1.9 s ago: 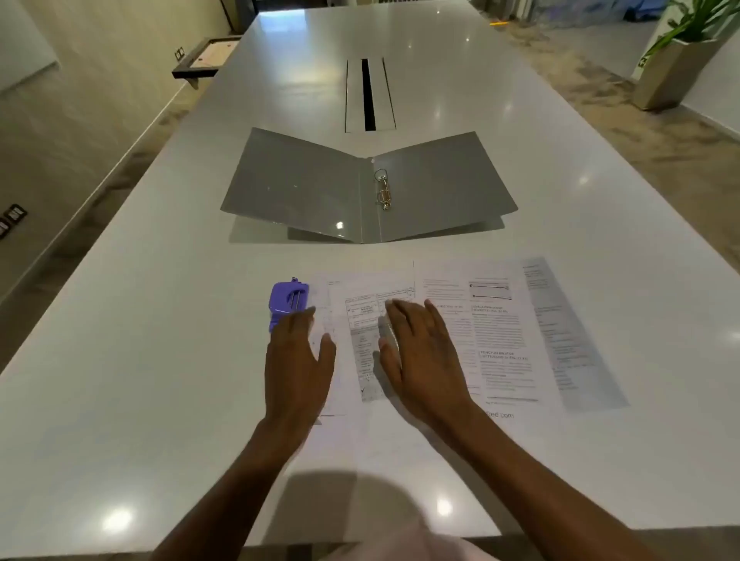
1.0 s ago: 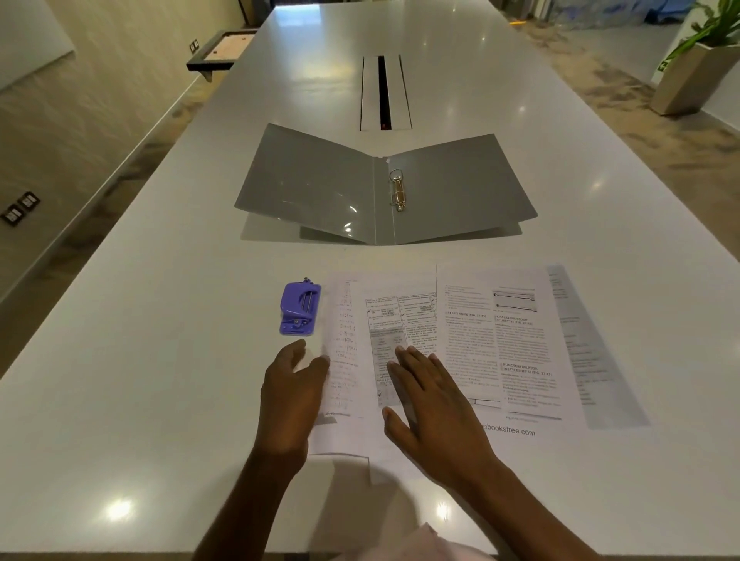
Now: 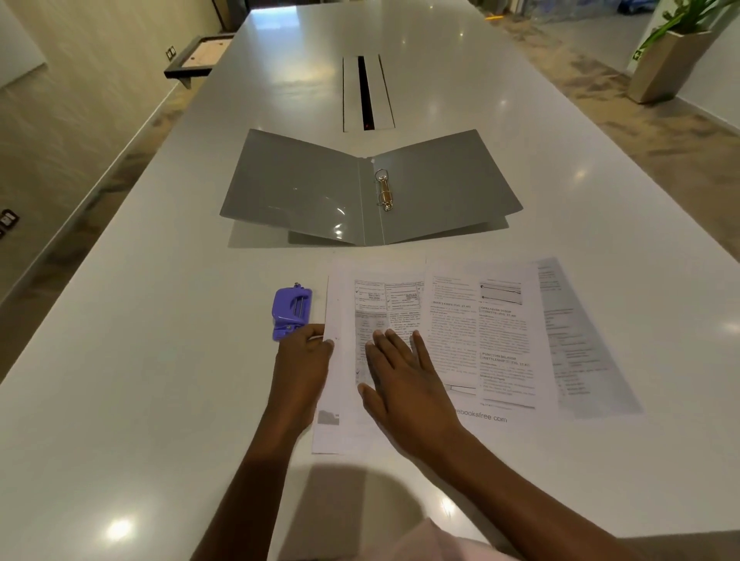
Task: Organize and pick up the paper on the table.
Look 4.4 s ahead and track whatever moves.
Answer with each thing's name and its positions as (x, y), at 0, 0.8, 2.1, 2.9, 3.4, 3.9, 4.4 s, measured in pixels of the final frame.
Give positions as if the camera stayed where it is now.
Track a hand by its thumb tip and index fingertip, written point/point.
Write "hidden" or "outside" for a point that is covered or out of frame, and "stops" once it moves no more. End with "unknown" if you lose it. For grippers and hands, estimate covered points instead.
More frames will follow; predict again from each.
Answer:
stack of printed papers: (434, 353) (433, 353) (405, 356) (412, 355) (388, 383) (412, 352) (416, 315)
grey-tinted printed sheet: (575, 335) (575, 335) (540, 336) (578, 312) (481, 306) hidden hidden
left hand: (326, 338)/(331, 333) (338, 331)/(337, 353) (351, 334)/(354, 344) (360, 332)/(353, 347) (347, 321)/(362, 343) (362, 330)/(363, 339) (357, 318)/(359, 305)
right hand: (364, 381)/(371, 345) (455, 366)/(470, 327) (537, 338)/(586, 319) (619, 281)/(625, 280) (535, 277)/(544, 281) (465, 331)/(468, 338) (473, 297)/(457, 292)

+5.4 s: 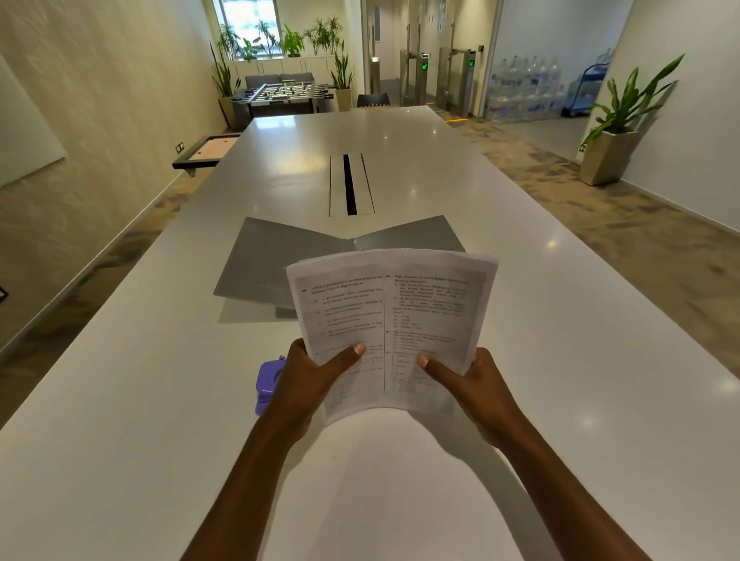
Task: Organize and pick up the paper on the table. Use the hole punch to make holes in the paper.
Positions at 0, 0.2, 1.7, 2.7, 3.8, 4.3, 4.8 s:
stack of printed papers: (390, 333) (389, 333) (398, 342) (402, 351) (407, 337) (383, 374) (380, 410)
left hand: (364, 350)/(344, 329) (368, 355)/(346, 334) (328, 346)/(334, 337) (336, 373)/(332, 354) (303, 326)/(329, 338) (317, 375)/(326, 380) (254, 369)/(260, 369)
right hand: (422, 359)/(420, 341) (421, 361)/(420, 341) (461, 359)/(461, 343) (474, 364)/(477, 344) (450, 307)/(446, 307) (425, 358)/(419, 350) (413, 391)/(413, 389)

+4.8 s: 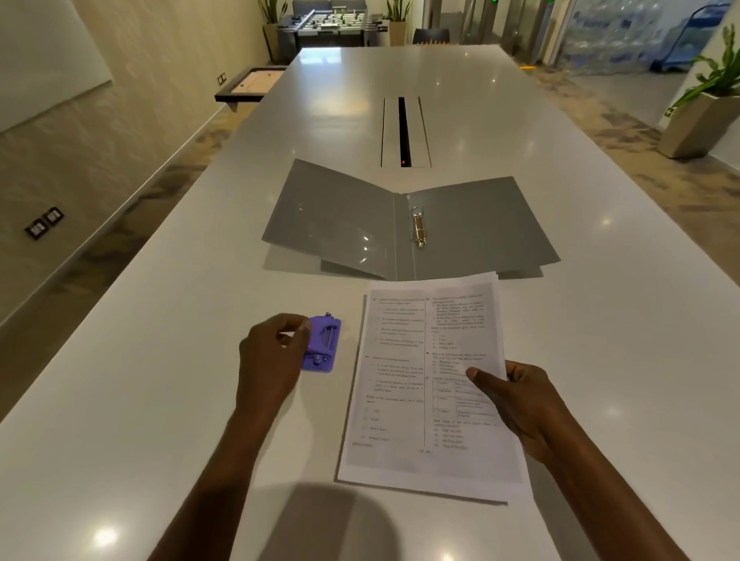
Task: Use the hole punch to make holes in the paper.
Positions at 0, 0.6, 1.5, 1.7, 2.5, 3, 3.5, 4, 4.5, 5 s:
stack of printed papers: (430, 384) (397, 360) (382, 363) (388, 370) (393, 375) stops
purple hole punch: (320, 342) (314, 328) (312, 338) (316, 348) (321, 363) (322, 366) stops
left hand: (302, 325)/(308, 325) (314, 316)/(313, 337) (314, 325)/(313, 342) (316, 333)/(314, 346) (323, 345)/(316, 359) (324, 345)/(315, 357) (324, 346)/(314, 359) (327, 351)/(309, 358) (322, 353)/(298, 365) (327, 346)/(305, 367)
right hand: (469, 371)/(468, 367) (435, 352)/(435, 347) (421, 352)/(417, 347) (426, 360)/(421, 355) (430, 365)/(428, 358) (430, 363)/(429, 357) (430, 361)/(429, 357) (429, 361)/(427, 357) (429, 359)/(426, 356) (429, 363)/(432, 359)

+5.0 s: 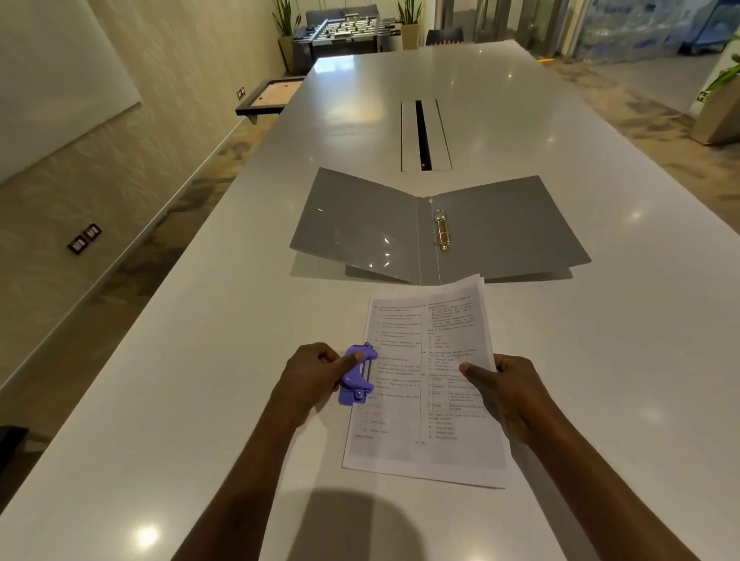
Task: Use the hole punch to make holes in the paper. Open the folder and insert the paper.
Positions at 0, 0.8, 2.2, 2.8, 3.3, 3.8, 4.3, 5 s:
stack of printed papers: (425, 381) (463, 391) (508, 341) (520, 227) (522, 255) (545, 304) (573, 360) (575, 361)
grey ring binder: (431, 236) (431, 236) (431, 236) (436, 233) (436, 246) (448, 289) (455, 348) (458, 348)
left hand: (359, 352)/(339, 373) (350, 355)/(340, 368) (444, 333)/(449, 333) (462, 270)/(462, 254) (477, 288)/(470, 260) (489, 316)/(477, 283) (526, 438)/(516, 390) (457, 306)/(454, 292)
right hand: (462, 367)/(464, 363) (498, 382)/(499, 379) (566, 343)/(555, 338) (557, 226)/(557, 230) (553, 260)/(557, 257) (585, 311)/(584, 308) (628, 366)/(624, 360) (570, 327)/(573, 314)

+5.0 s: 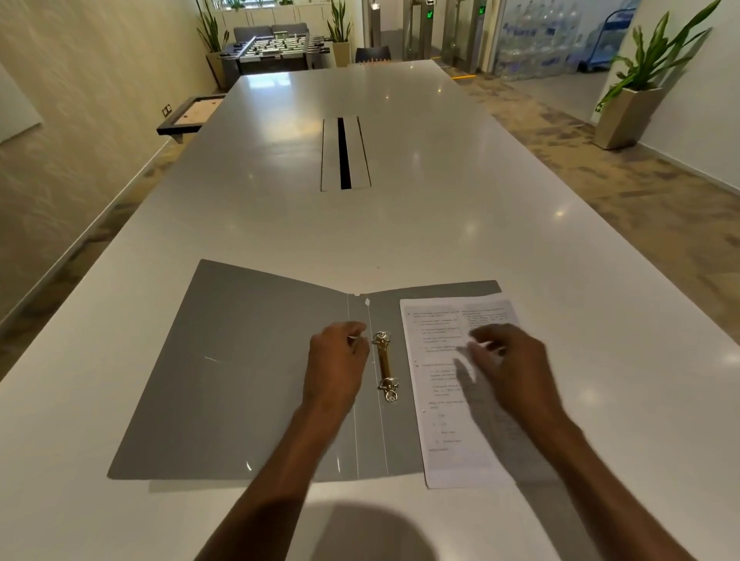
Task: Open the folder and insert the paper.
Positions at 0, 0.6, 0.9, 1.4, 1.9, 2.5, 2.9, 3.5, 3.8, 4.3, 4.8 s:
left hand: (363, 336)/(360, 321) (377, 335)/(381, 345) (377, 337)/(381, 342) (376, 337)/(379, 341) (374, 317)/(373, 296) (420, 308)/(406, 307) (437, 303)/(419, 311) (416, 323)/(412, 320) (415, 322)/(412, 322) (410, 324)/(414, 323) (407, 324)/(412, 326)
right hand: (472, 347)/(475, 333) (388, 346)/(386, 339) (386, 337)/(387, 336) (393, 337)/(393, 336) (463, 363)/(464, 342) (469, 398)/(465, 373) (471, 397)/(466, 373) stops

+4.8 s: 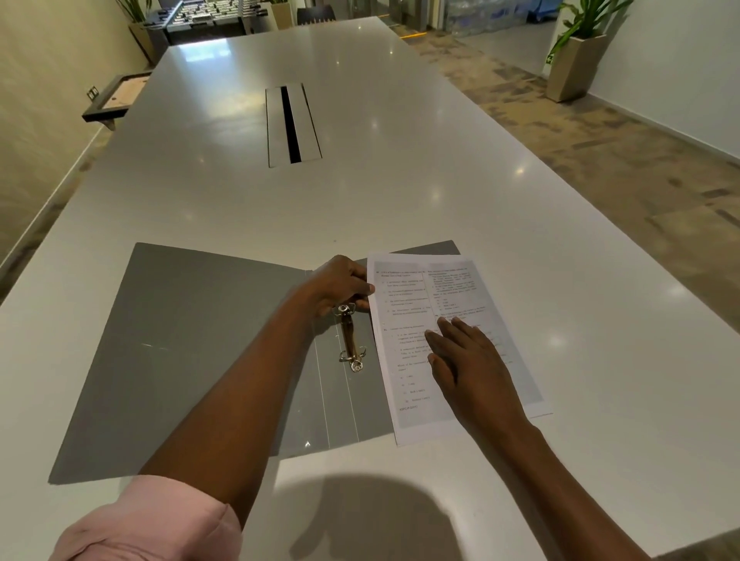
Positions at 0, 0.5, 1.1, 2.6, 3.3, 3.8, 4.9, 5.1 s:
stack of printed papers: (447, 341) (440, 341) (445, 338) (454, 247) (432, 291) (408, 303) stops
left hand: (368, 293)/(373, 294) (366, 292)/(374, 292) (374, 294)/(381, 287) (414, 261)/(407, 242) (346, 267)/(350, 275) (341, 301)/(337, 296) (328, 289)/(326, 306) (339, 321)/(344, 340)
right hand: (436, 354)/(431, 329) (427, 353)/(424, 330) (427, 355)/(424, 329) (483, 279)/(484, 272) (468, 288)/(464, 287) (435, 294)/(439, 279) (430, 285)/(436, 270) (429, 285)/(436, 272)

